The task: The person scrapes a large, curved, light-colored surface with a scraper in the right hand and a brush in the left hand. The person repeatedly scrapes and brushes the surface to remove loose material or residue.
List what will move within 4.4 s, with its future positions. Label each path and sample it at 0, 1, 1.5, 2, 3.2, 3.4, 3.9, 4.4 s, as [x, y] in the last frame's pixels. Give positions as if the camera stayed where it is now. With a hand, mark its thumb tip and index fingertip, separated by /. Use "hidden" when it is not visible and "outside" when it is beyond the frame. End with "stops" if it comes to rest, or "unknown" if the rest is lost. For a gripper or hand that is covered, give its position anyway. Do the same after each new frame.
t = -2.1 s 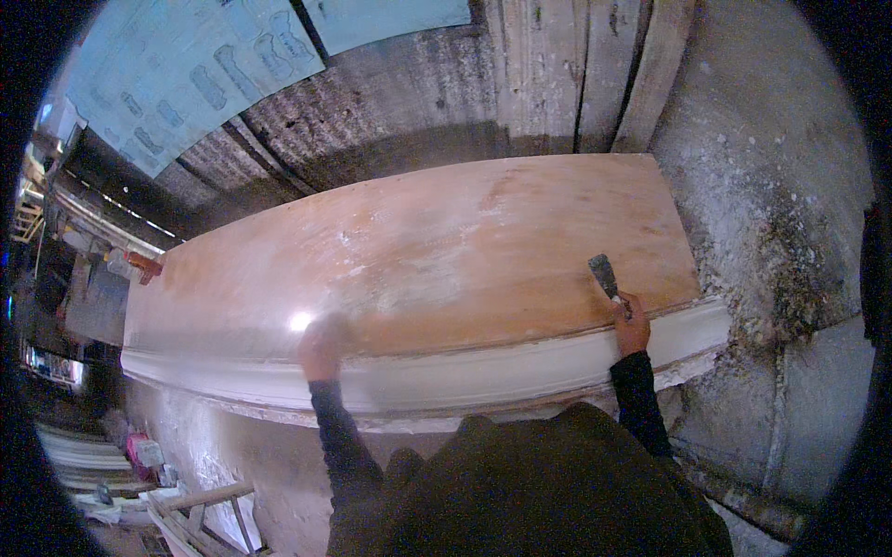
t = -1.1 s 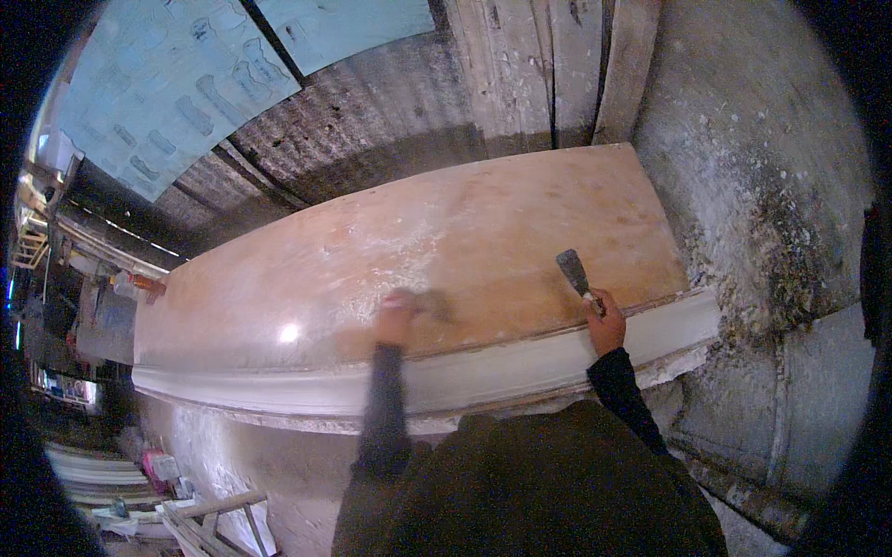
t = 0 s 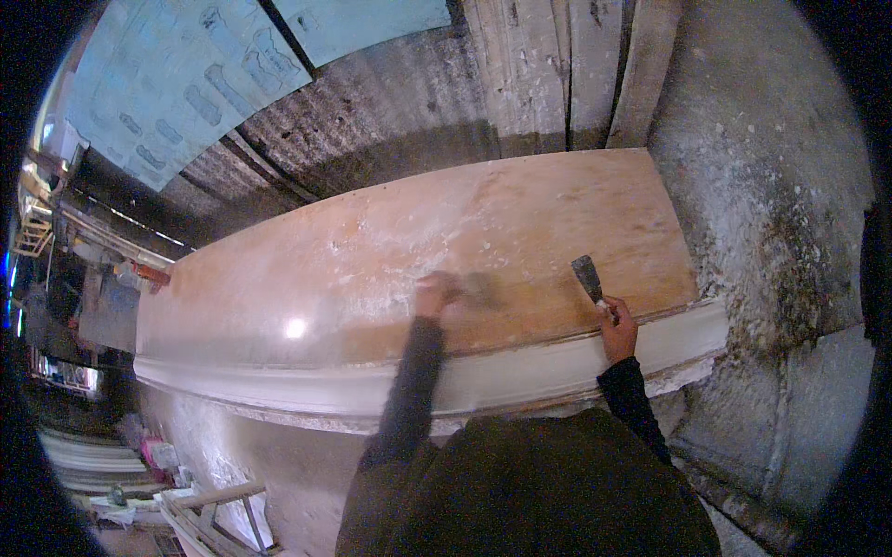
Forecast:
metal scraper with dark handle: [592, 287] [679, 298] [701, 288] [710, 290] [718, 287] [718, 283] [710, 270] [681, 267]
paintbrush with red handle: [463, 287] [427, 275] [652, 267] [503, 260] [627, 223] [630, 217] [492, 259] [580, 281]
left hand: [460, 285]/[458, 283] [433, 270]/[427, 270] [634, 266]/[632, 268] [511, 254]/[507, 254] [621, 234]/[620, 231] [616, 215]/[614, 212] [480, 254]/[472, 253] [572, 266]/[568, 269]
right hand: [606, 310]/[611, 300] [681, 321]/[687, 313] [705, 309]/[709, 301] [717, 300]/[718, 293] [727, 305]/[727, 299] [727, 302]/[728, 296] [720, 287]/[721, 280] [694, 284]/[694, 278]

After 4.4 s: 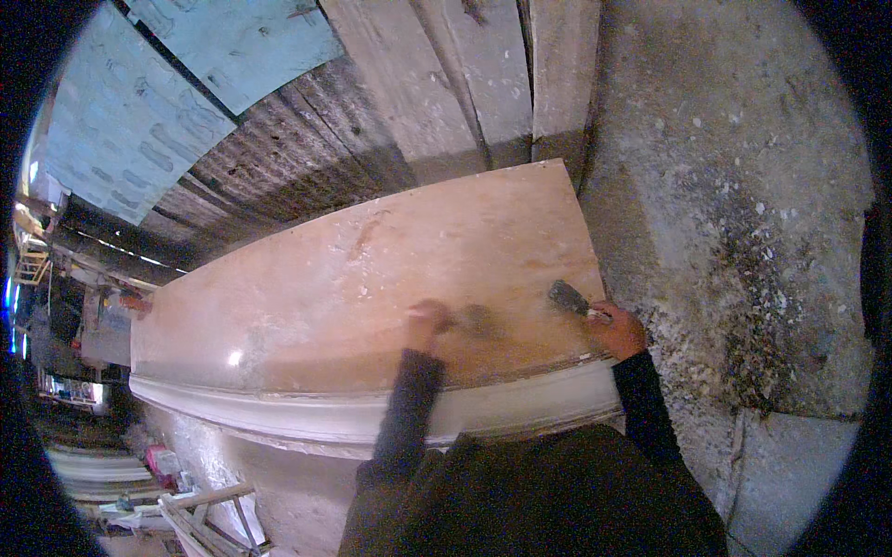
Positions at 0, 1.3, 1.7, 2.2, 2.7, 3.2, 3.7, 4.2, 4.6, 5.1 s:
metal scraper with dark handle: [577, 302] [588, 301] [586, 300] [442, 246] [620, 295] [579, 299] [585, 267] [400, 261] [577, 227] [593, 265]
paintbrush with red handle: [459, 319] [470, 277] [350, 293] [433, 306] [424, 251] [554, 231] [349, 279] [375, 308] [516, 241] [343, 247]
left hand: [447, 304]/[445, 307] [451, 278]/[452, 281] [338, 291]/[338, 292] [413, 305]/[416, 304] [416, 250]/[416, 253] [532, 231]/[532, 230] [338, 274]/[332, 279] [349, 313]/[356, 313] [499, 241]/[502, 241] [334, 240]/[333, 244]
right hand: [592, 324]/[597, 313] [597, 325]/[603, 314] [600, 314]/[604, 305] [459, 251]/[459, 238] [633, 312]/[636, 302] [589, 322]/[597, 310] [602, 276]/[598, 273] [433, 250]/[434, 243] [591, 243]/[596, 237] [606, 280]/[616, 276]

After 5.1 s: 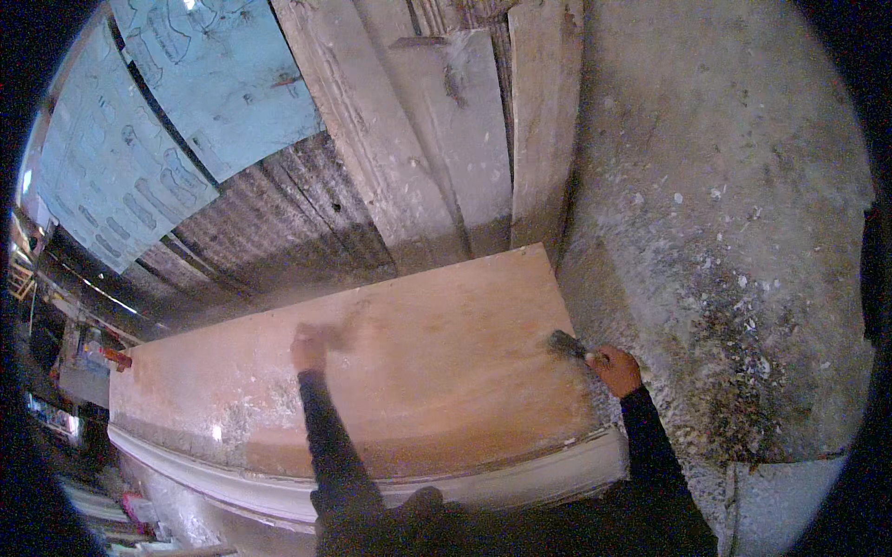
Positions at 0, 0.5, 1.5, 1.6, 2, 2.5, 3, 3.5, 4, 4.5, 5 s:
metal scraper with dark handle: [576, 348] [440, 263] [475, 363] [447, 354] [352, 367] [348, 394] [320, 424] [309, 408] [310, 423] [315, 426] [305, 439]
paintbrush with red handle: [326, 337] [339, 393] [290, 380] [332, 372] [231, 417] [213, 439] [239, 455] [245, 454] [241, 458] [249, 463] [246, 465]
left hand: [317, 329]/[316, 333] [324, 397]/[322, 395] [278, 380]/[277, 376] [307, 377]/[303, 373] [224, 409]/[225, 412] [202, 443]/[205, 444] [233, 460]/[237, 460] [240, 460]/[240, 457] [239, 464]/[239, 461] [246, 468]/[245, 464] [243, 472]/[243, 469]
right hand: [590, 362]/[599, 356] [451, 271]/[456, 266] [497, 371]/[502, 360] [463, 360]/[469, 347] [361, 370]/[366, 360] [354, 398]/[361, 388] [322, 438]/[322, 424] [314, 429]/[314, 416] [306, 432]/[315, 421] [314, 436]/[322, 426] [308, 453]/[319, 447]

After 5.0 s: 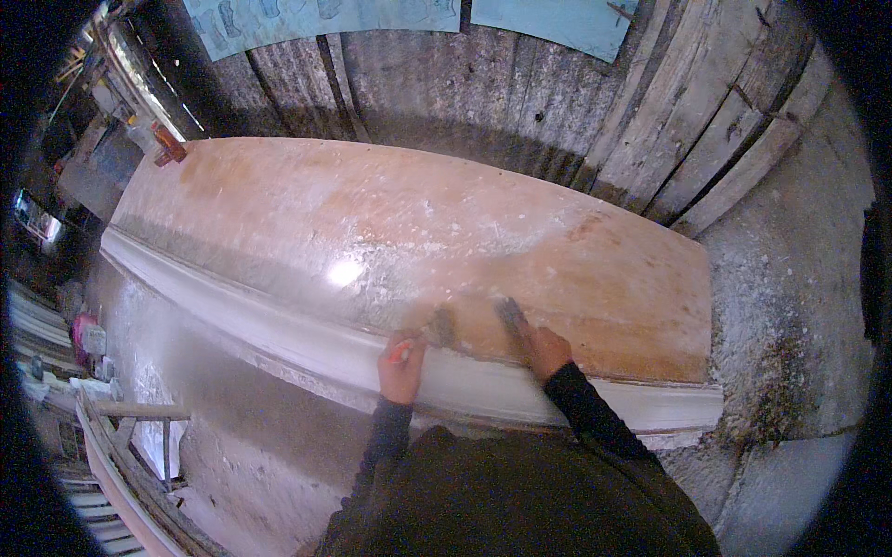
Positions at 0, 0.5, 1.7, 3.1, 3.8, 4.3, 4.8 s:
metal scraper with dark handle: [514, 317] [515, 318] [490, 289] [453, 291] [558, 304] [558, 297] [556, 275]
paintbrush with red handle: [431, 333] [430, 334] [411, 327] [388, 318] [414, 319] [468, 322] [468, 318]
left hand: [421, 342]/[418, 337] [418, 347]/[417, 341] [401, 343]/[398, 337] [369, 342]/[368, 337] [395, 335]/[394, 330] [443, 335]/[440, 336] [447, 333]/[447, 331]
right hand: [520, 335]/[522, 331] [523, 335]/[520, 326] [499, 312]/[496, 299] [459, 313]/[458, 305] [550, 317]/[551, 307] [555, 313]/[556, 302] [557, 294]/[559, 284]

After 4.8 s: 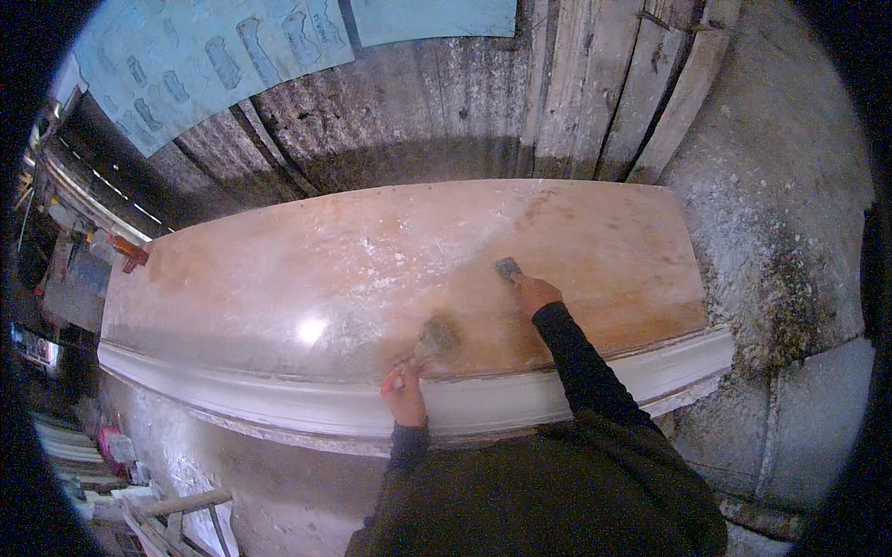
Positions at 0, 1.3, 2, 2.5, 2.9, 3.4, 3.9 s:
metal scraper with dark handle: [511, 273] [569, 275] [595, 315] [585, 321] [590, 318] [594, 318] [599, 315]
paintbrush with red handle: [429, 345] [517, 287] [495, 248] [321, 287] [533, 228] [352, 268] [475, 239]
left hand: [413, 365]/[413, 364] [493, 294]/[493, 291] [476, 252]/[474, 248] [327, 275]/[327, 277] [510, 228]/[510, 228] [356, 254]/[352, 252] [461, 242]/[459, 240]
right hand: [517, 292]/[518, 280] [569, 291]/[567, 279] [600, 339]/[600, 324] [594, 347]/[592, 330] [598, 345]/[597, 326] [602, 344]/[599, 330] [607, 343]/[607, 324]

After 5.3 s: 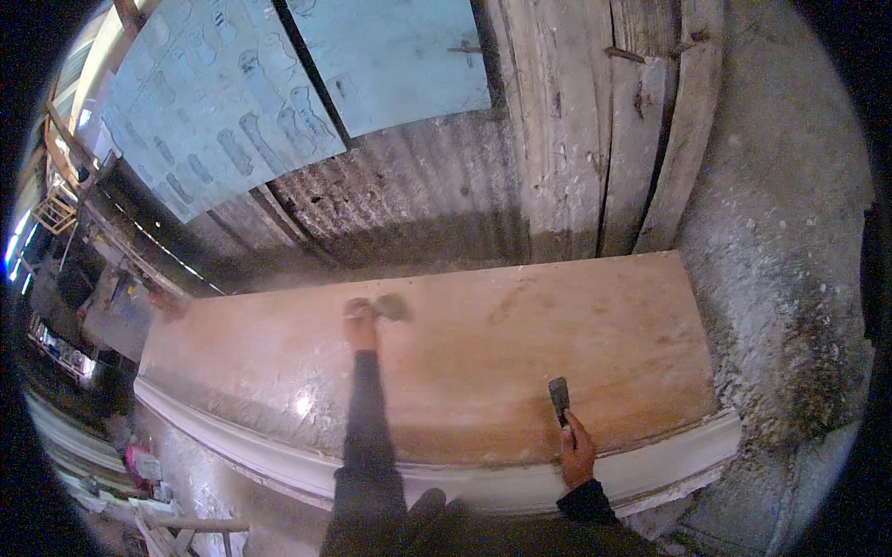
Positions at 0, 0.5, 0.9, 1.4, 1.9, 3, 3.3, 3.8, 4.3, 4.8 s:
metal scraper with dark handle: [562, 405] [566, 401] [544, 405] [558, 394] [505, 280] [498, 375] [513, 332] [516, 329] [586, 380] [605, 405]
paintbrush with red handle: [382, 309] [462, 278] [335, 303] [446, 303] [332, 441] [376, 437] [381, 434] [399, 432] [519, 333] [376, 342]
left hand: [358, 313]/[357, 310] [440, 286]/[439, 283] [343, 304]/[343, 300] [438, 308]/[440, 305] [331, 451]/[328, 451] [370, 454]/[370, 450] [370, 450]/[373, 447] [387, 450]/[388, 445] [505, 341]/[504, 340] [374, 347]/[374, 342]
right hand: [560, 434]/[563, 416] [566, 428]/[569, 411] [558, 429]/[560, 412] [565, 413]/[566, 391] [511, 296]/[513, 285] [504, 387]/[500, 372] [516, 354]/[518, 340] [516, 352]/[521, 338] [585, 404]/[586, 384] [607, 432]/[610, 409]

